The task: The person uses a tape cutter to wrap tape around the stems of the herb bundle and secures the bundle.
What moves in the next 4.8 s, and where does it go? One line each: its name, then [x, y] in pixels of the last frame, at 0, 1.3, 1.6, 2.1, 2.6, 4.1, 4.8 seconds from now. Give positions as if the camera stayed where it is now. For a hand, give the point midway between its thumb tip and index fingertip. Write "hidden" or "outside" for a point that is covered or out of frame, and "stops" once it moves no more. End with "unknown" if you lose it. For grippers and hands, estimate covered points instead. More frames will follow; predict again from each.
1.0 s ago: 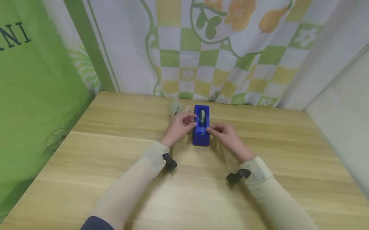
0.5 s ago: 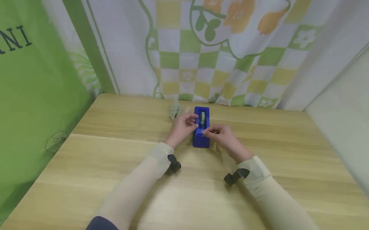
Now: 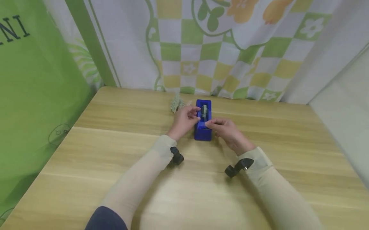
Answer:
strip of clear tape: [205, 120] [207, 119] [207, 119] [206, 121] [206, 123] [206, 128] [206, 131]
right hand: [208, 125] [211, 123] [211, 125] [210, 128] [209, 131] [209, 140] [209, 145]

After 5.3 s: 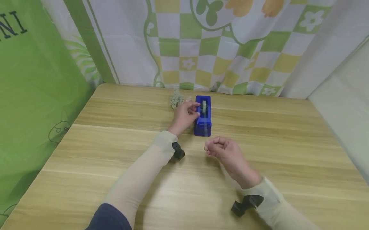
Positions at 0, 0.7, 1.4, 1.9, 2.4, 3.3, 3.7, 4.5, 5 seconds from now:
green and pink herb bundle: [175, 110] [175, 110] [175, 110] [175, 110] [175, 110] [175, 110] [180, 122] [177, 119] [173, 113]
strip of clear tape: [206, 128] [206, 130] [205, 131] [206, 133] [206, 135] stops
right hand: [208, 144] [210, 146] [208, 150] [209, 154] [209, 159] [208, 160] stops

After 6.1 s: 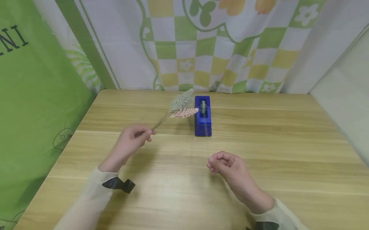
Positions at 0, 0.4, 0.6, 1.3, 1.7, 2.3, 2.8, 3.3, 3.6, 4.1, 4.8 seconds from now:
green and pink herb bundle: [161, 122] [160, 136] [158, 141] [164, 151] [177, 149] [196, 147] [207, 147] [212, 149] stops
left hand: [157, 133] [152, 145] [150, 149] [156, 157] [170, 154] [188, 151] [198, 151] [202, 151] [204, 152] [204, 153] [206, 149]

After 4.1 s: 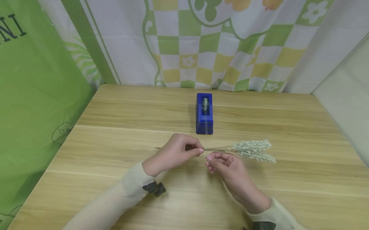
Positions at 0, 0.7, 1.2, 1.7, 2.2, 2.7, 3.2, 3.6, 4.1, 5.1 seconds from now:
right hand: [209, 158] [209, 155] [209, 153] [209, 152] [209, 156] [207, 167] [213, 149] stops

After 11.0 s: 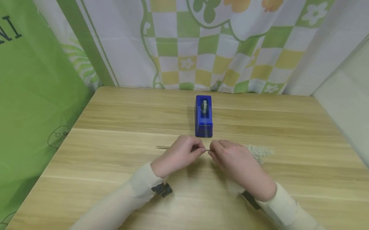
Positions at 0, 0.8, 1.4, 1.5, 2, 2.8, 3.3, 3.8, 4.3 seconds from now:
green and pink herb bundle: [219, 151] [218, 150] [217, 149] [218, 148] [218, 148] [218, 147] [218, 146] stops

